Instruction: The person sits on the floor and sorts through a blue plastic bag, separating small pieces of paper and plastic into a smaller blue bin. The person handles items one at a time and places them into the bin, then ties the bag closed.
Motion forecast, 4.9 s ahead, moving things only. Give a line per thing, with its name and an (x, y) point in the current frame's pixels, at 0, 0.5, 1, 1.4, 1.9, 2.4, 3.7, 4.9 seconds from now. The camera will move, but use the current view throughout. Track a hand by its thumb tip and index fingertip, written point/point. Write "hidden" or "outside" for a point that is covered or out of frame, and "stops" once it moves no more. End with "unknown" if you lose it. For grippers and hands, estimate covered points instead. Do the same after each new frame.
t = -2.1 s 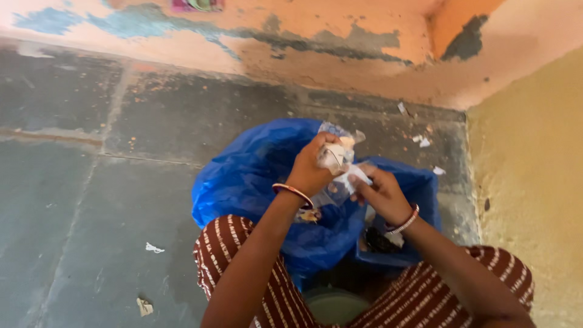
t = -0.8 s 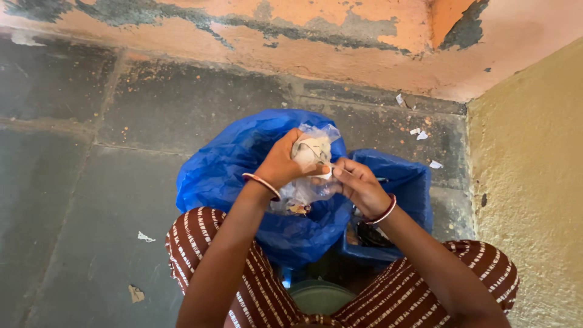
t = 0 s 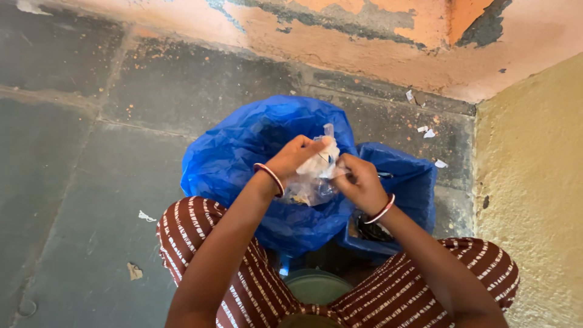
clear plastic wrapper with printed label: (319, 167) (311, 160) (304, 161) (303, 164) (299, 169) (289, 186) (298, 166) (279, 171)
crumpled clear plastic film: (328, 143) (317, 134) (317, 126) (308, 121) (310, 157) (290, 145) (311, 122) (315, 168)
left hand: (326, 140)/(327, 155) (320, 148)/(310, 139) (313, 145)/(299, 133) (310, 137)/(293, 130) (301, 138)/(286, 134) (281, 143)/(269, 145) (293, 125)/(286, 122) (291, 142)/(292, 132)
right hand: (335, 177)/(338, 176) (320, 184)/(323, 175) (306, 217)/(311, 216) (310, 220)/(316, 225) (308, 227)/(315, 230) (309, 249)/(317, 249) (275, 189)/(271, 178) (332, 155)/(333, 146)

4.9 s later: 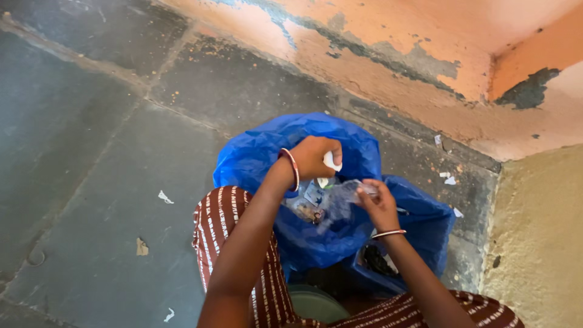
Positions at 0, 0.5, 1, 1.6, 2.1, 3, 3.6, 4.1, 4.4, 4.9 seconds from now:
small white and green paper scrap: (330, 164) (344, 182) (338, 181) hidden hidden hidden hidden hidden hidden hidden
left hand: (331, 172)/(335, 163) (342, 197)/(346, 186) (345, 166)/(341, 150) (340, 174)/(324, 163) (374, 269)/(378, 266) (361, 217)/(360, 214) (368, 230)/(372, 227) (339, 225)/(336, 217) (343, 222)/(343, 214) (336, 232)/(335, 226)
right hand: (361, 191)/(363, 183) (358, 186)/(356, 174) (349, 193)/(356, 171) (372, 187)/(377, 187) (424, 222)/(434, 206) (476, 190)/(480, 184) (480, 188)/(479, 175) (480, 192)/(479, 180) (478, 197)/(476, 186) (473, 203)/(472, 195)

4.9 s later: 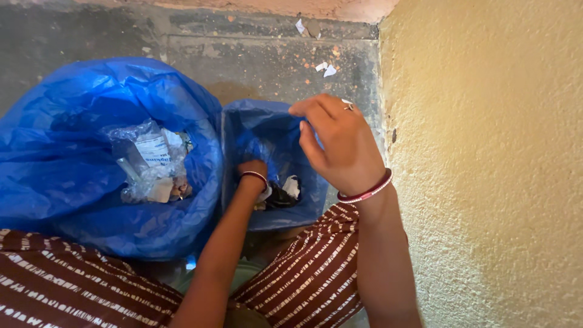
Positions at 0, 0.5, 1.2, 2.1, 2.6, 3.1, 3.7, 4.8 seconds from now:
black plastic scrap with white paper: (283, 192) (283, 192) (283, 192) (283, 192) (283, 192) (283, 192) (289, 204) (266, 185)
left hand: (261, 178)/(260, 172) (275, 191)/(270, 172) (258, 170)/(256, 156) (271, 187)/(268, 178) (275, 202)/(272, 191) (282, 191)/(286, 180) (302, 214)/(298, 202) (269, 165)/(268, 158)
right hand: (304, 126)/(296, 117) (314, 136)/(292, 121) (304, 138)/(289, 123) (300, 140)/(290, 123) (296, 145)/(275, 107) (297, 145)/(280, 118) (291, 149)/(275, 123) (287, 150)/(273, 128)

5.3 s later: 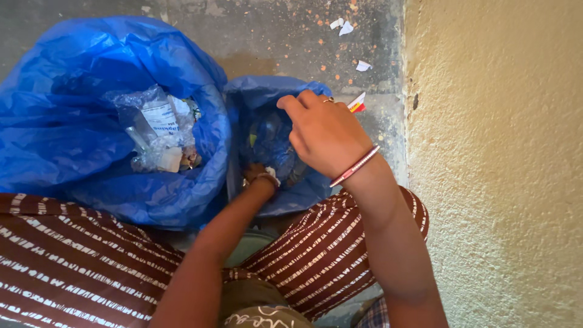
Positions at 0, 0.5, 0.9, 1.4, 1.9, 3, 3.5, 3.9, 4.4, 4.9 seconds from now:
black plastic scrap with white paper: (276, 155) (277, 151) (277, 148) (226, 152) (127, 116) (146, 126) (112, 130) (117, 126) (134, 141) (123, 127)
handful of mixed paper scraps: hidden hidden (265, 141) (218, 171) (148, 144) (156, 143) (153, 158) (151, 154) (168, 153) (144, 142)
left hand: (273, 184)/(265, 171) (270, 177)/(267, 173) (270, 142)/(270, 144) (228, 167)/(229, 141) (144, 137)/(127, 117) (163, 145)/(166, 135) (140, 143)/(146, 141) (140, 131)/(150, 126) (155, 136)/(170, 127) (155, 127)/(159, 111)
right hand: (294, 129)/(282, 105) (295, 130)/(283, 105) (298, 120)/(286, 99) (224, 185)/(213, 131) (213, 170)/(206, 156) (182, 162)/(185, 152) (180, 171)/(176, 141) (177, 180)/(180, 155) (189, 159)/(184, 155) (183, 167)/(190, 143)

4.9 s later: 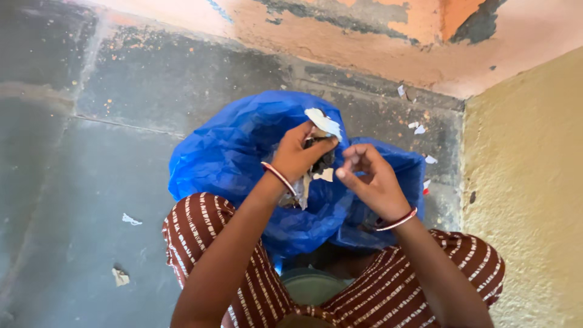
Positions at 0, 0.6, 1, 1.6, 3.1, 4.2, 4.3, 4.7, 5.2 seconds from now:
black plastic scrap with white paper: (322, 135) (345, 138) (344, 141) hidden (322, 185) stops
handful of mixed paper scraps: (314, 150) (321, 152) (305, 140) (301, 137) (304, 160) (303, 163) (305, 166) stops
left hand: (332, 142)/(333, 134) (340, 173)/(333, 157) (318, 150)/(310, 147) (318, 142)/(313, 143) (311, 160)/(307, 162) (317, 147)/(315, 139) (319, 149)/(318, 131) (315, 146)/(312, 130) (318, 151)/(319, 144)
right hand: (341, 173)/(346, 159) (345, 166)/(341, 164) (350, 160)/(358, 161) (306, 177)/(304, 171) (320, 156)/(316, 142) (319, 164)/(314, 149) (318, 162)/(313, 150) (332, 155)/(333, 149) (319, 171)/(319, 164)

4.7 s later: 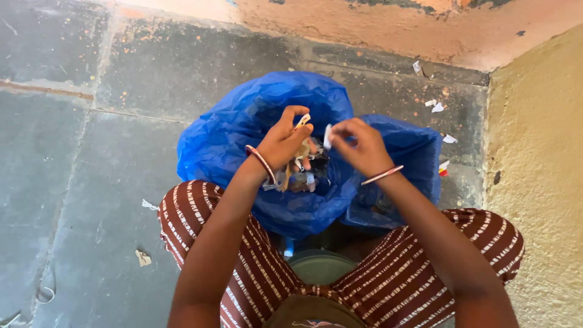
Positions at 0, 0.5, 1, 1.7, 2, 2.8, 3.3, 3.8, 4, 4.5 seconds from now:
handful of mixed paper scraps: (302, 149) (306, 150) (305, 153) (303, 154) (302, 153) (303, 148) (308, 148) (318, 149) (307, 142) (318, 146)
white paper piece: hidden hidden hidden (328, 134) (324, 161) (324, 161) hidden hidden hidden hidden
narrow cream and red wrapper strip: (302, 121) (309, 125) (305, 125) (308, 128) (310, 136) (338, 123) hidden hidden hidden hidden
left hand: (311, 128)/(309, 113) (314, 134)/(316, 127) (314, 132)/(314, 136) (307, 140)/(313, 143) (310, 146)/(308, 138) (308, 146)/(306, 135) (306, 115)/(310, 122) (310, 118)/(313, 126) (290, 101)/(299, 116) (314, 128)/(307, 125)
right hand: (332, 137)/(332, 131) (318, 154)/(318, 147) (324, 153)/(325, 139) (338, 129)/(337, 129) (324, 139)/(319, 121) (364, 110)/(372, 102) (316, 143)/(306, 135) (314, 151)/(310, 145) (308, 157)/(303, 156) (315, 156)/(319, 131)

